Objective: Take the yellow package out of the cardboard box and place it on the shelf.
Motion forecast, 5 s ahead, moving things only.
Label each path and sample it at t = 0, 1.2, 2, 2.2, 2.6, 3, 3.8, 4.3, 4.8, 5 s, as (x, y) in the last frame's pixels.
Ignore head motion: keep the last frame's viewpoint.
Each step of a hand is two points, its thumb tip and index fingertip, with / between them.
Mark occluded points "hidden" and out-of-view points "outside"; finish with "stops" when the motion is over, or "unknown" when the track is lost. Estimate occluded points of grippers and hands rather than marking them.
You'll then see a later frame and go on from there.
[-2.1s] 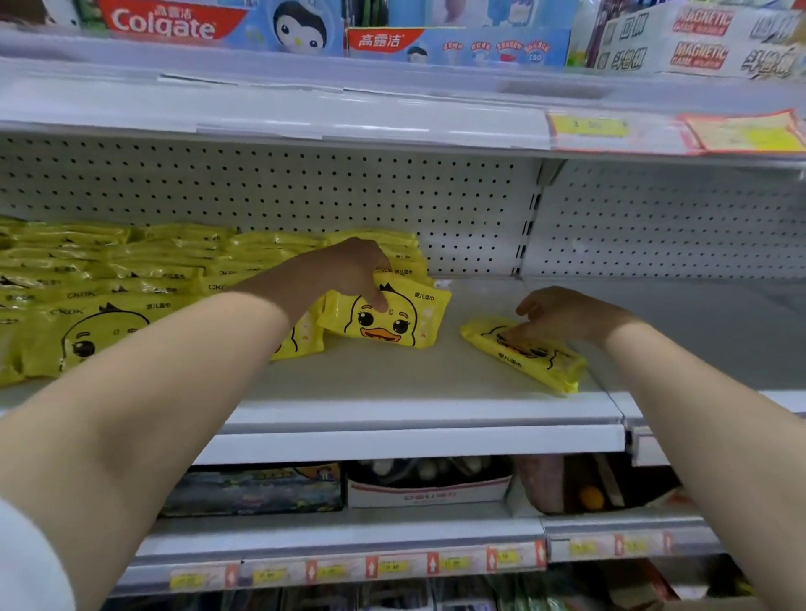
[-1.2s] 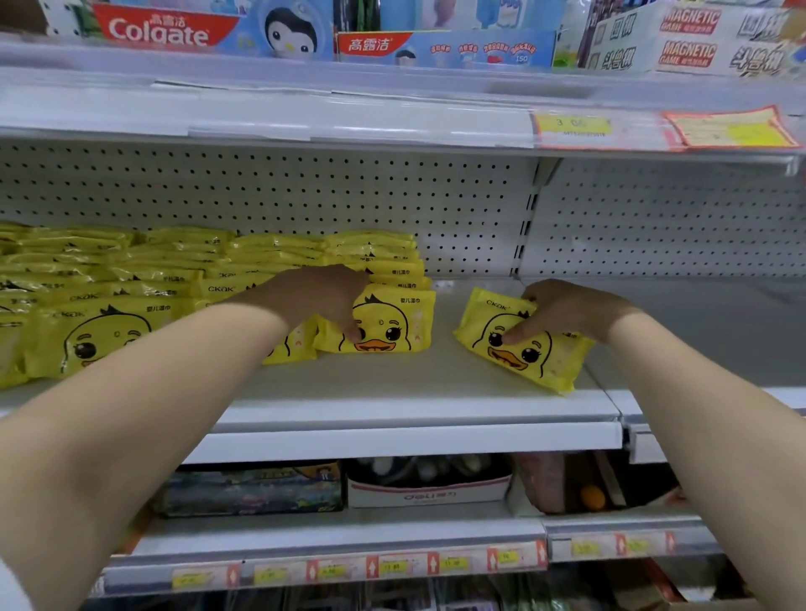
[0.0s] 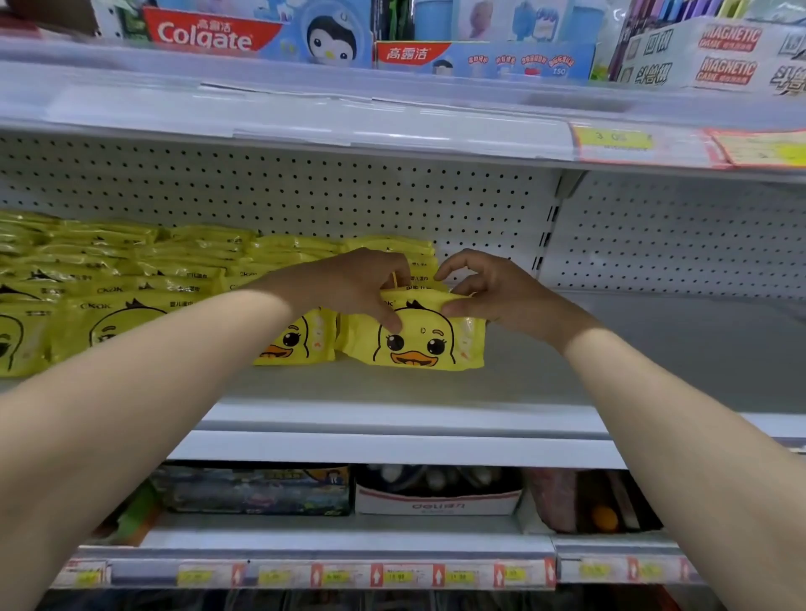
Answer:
yellow duck wipes pack: (413, 333) (398, 340) (390, 347) (388, 349) (369, 353) stops
left hand: (402, 331)/(405, 292) (389, 311)/(381, 305) (388, 358)/(394, 299) (388, 356)/(393, 298) (361, 343)/(358, 286) (238, 372)/(222, 310) outside outside outside outside
right hand: (441, 310)/(441, 283) (433, 323)/(442, 314) (403, 359)/(404, 293) (404, 360)/(407, 291) (397, 339)/(416, 288) (325, 361)/(347, 304) outside outside outside outside

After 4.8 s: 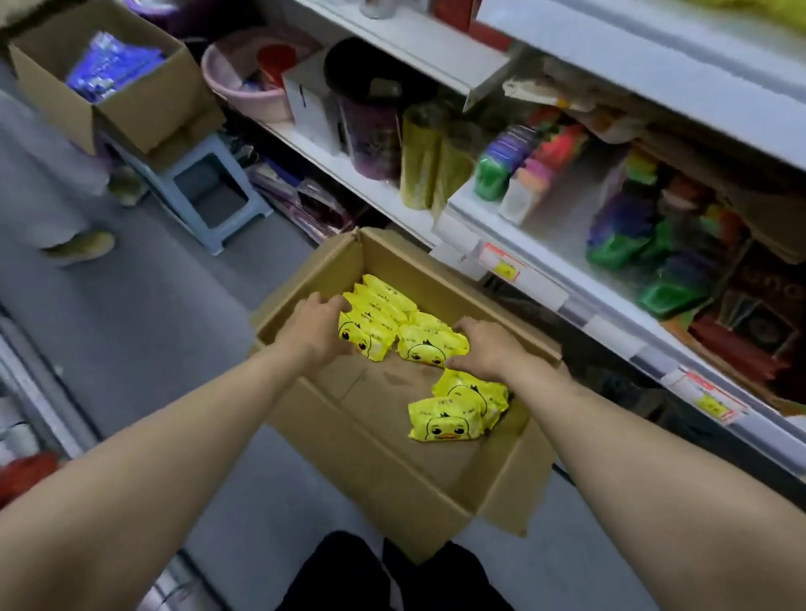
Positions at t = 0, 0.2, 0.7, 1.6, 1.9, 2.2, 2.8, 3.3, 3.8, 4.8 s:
yellow duck wipes pack: (364, 336) (364, 336) (369, 333) (356, 326) (363, 314) (406, 310) outside hidden hidden hidden
yellow duck wipes pack: (431, 345) (431, 345) (420, 342) (422, 347) (452, 345) (514, 356) outside hidden hidden hidden
left hand: (357, 350)/(347, 306) (359, 347)/(354, 310) (364, 344)/(372, 314) (367, 328)/(362, 316) (376, 315)/(374, 307) (418, 307)/(422, 297) outside unknown
right hand: (445, 363)/(455, 328) (434, 358)/(444, 331) (421, 360)/(433, 330) (410, 348)/(440, 332) (434, 339)/(475, 335) (490, 351)/(521, 349) outside unknown

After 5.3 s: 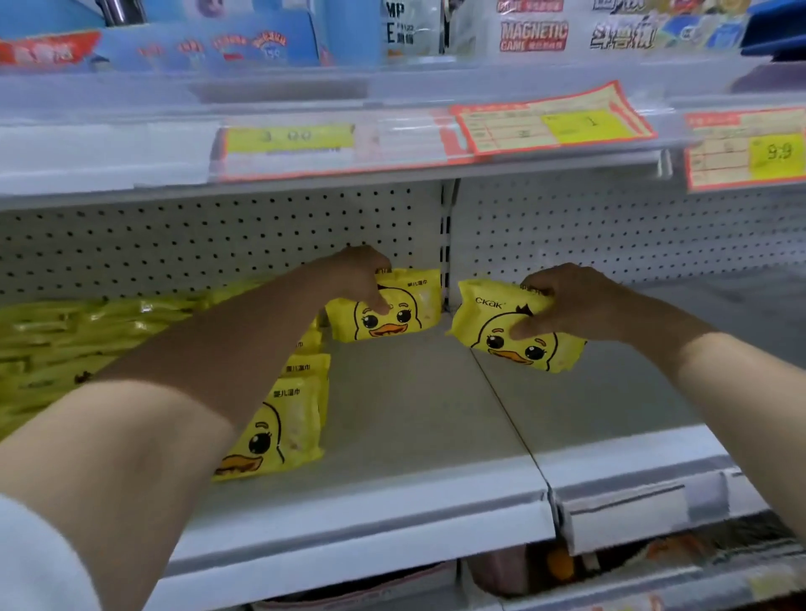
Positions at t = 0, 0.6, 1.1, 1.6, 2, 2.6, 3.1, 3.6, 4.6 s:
yellow duck wipes pack: (384, 306) (368, 306) (369, 303) (365, 300) (365, 274) (365, 274) (365, 274) (365, 274) hidden
yellow duck wipes pack: (518, 328) (502, 317) (489, 315) (473, 317) (421, 311) (369, 310) (371, 310) (364, 315) hidden
left hand: (389, 313)/(384, 283) (376, 311)/(373, 286) (370, 312)/(373, 276) (384, 295)/(376, 245) (414, 313)/(423, 262) (363, 315)/(358, 282) (364, 318)/(349, 278) (321, 321)/(299, 263) unknown
right hand: (509, 338)/(514, 313) (494, 324)/(499, 296) (480, 319)/(487, 297) (466, 324)/(471, 304) (417, 312)/(424, 271) (406, 313)/(415, 278) (417, 320)/(428, 288) (391, 335)/(385, 278) unknown

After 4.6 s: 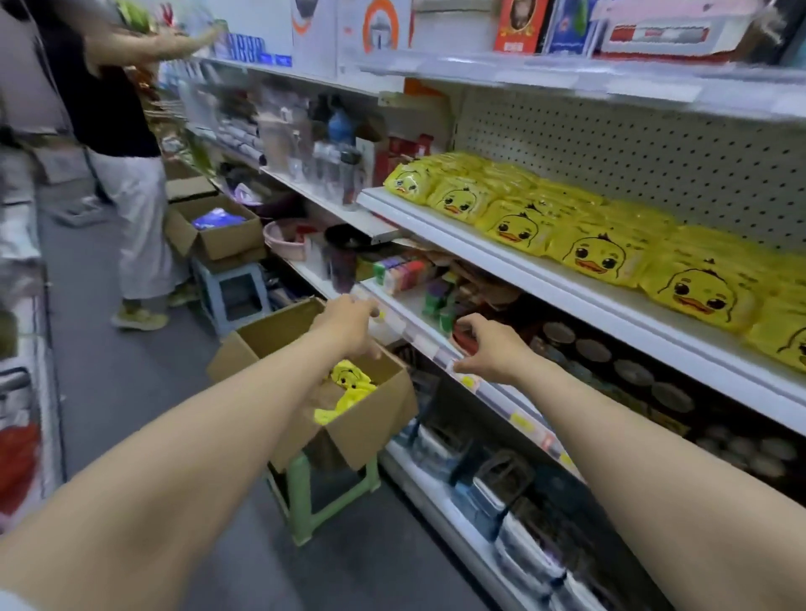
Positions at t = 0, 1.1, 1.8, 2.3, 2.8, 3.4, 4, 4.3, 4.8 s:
yellow duck wipes pack: hidden (301, 332) (308, 353) (305, 364) (303, 348) (300, 308) (384, 296) (461, 302) (614, 282)
yellow duck wipes pack: hidden (328, 389) (329, 422) (327, 432) (318, 386) (334, 340) (439, 369) (532, 404) (676, 389)
left hand: (381, 356)/(373, 311) (293, 354)/(297, 341) (302, 365)/(315, 354) (299, 363)/(310, 360) (305, 352)/(306, 349) (303, 312)/(303, 309) (386, 304)/(391, 297) (466, 312)/(474, 301) (625, 297)/(632, 287)
right hand: (449, 367)/(461, 322) (336, 378)/(349, 372) (323, 418)/(336, 409) (319, 425)/(333, 421) (308, 373)/(319, 379) (324, 343)/(336, 340) (427, 372)/(453, 377) (517, 407)/(544, 413) (642, 375)/(704, 400)

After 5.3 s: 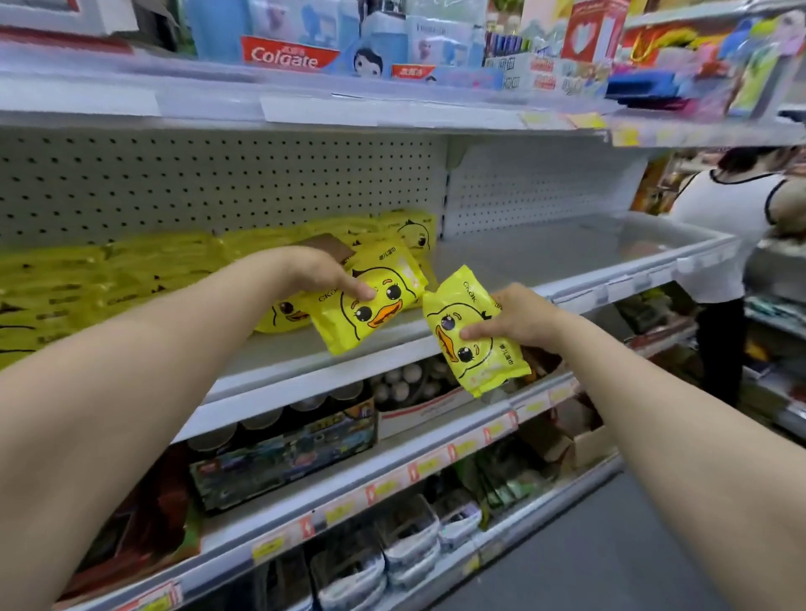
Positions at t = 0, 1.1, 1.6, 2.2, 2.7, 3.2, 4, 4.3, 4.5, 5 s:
yellow duck wipes pack: (366, 295) (470, 210) (433, 231) (425, 237) (421, 245) (421, 245) hidden hidden hidden hidden
yellow duck wipes pack: (475, 331) (538, 244) (514, 232) (493, 228) (463, 238) (430, 246) (450, 238) (450, 238) (450, 238) hidden
left hand: (384, 296)/(363, 263) (468, 215)/(449, 204) (435, 236)/(420, 221) (423, 245)/(409, 220) (453, 235)/(448, 204) (426, 244)/(408, 224) (429, 242)/(395, 201) (406, 295)/(361, 250) (367, 361)/(306, 313) outside
right hand: (459, 338)/(471, 332) (534, 247)/(536, 241) (509, 236)/(511, 232) (490, 232)/(489, 227) (458, 238)/(455, 225) (440, 239)/(437, 226) (460, 239)/(445, 201) (439, 278)/(412, 232) (413, 325)/(375, 273) outside

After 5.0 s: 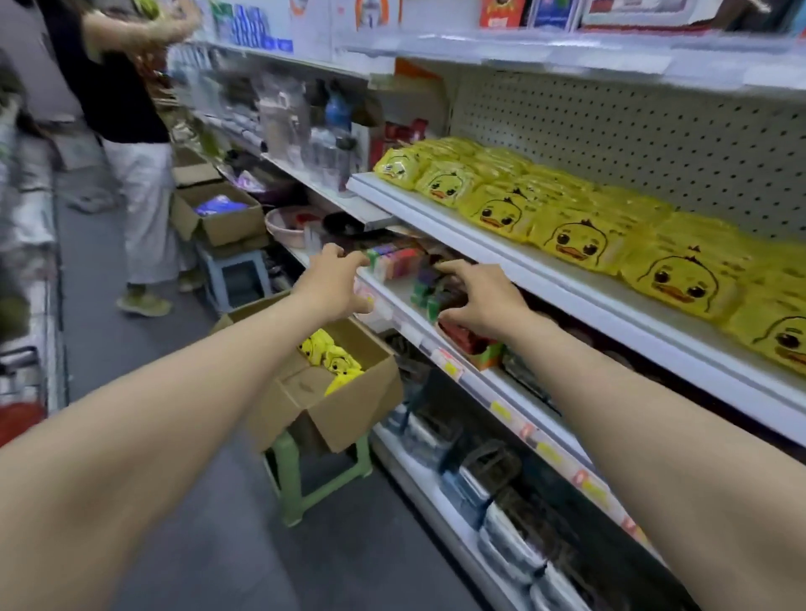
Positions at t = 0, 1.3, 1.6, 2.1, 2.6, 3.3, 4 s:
yellow duck wipes pack: hidden (308, 333) (308, 333) (310, 342) (299, 353) (305, 308) (438, 329)
yellow duck wipes pack: (343, 380) (343, 380) (343, 380) (341, 396) (331, 395) (340, 340) (506, 424)
left hand: (371, 309)/(364, 262) (290, 326)/(298, 310) (298, 333)/(310, 322) (302, 347)/(317, 334) (295, 353)/(300, 348) (306, 310)/(310, 308) (437, 338)/(442, 329)
right hand: (434, 318)/(439, 265) (338, 356)/(348, 351) (338, 376)/(353, 374) (333, 401)/(358, 390) (325, 388)/(342, 392) (329, 344)/(344, 341) (488, 431)/(513, 432)

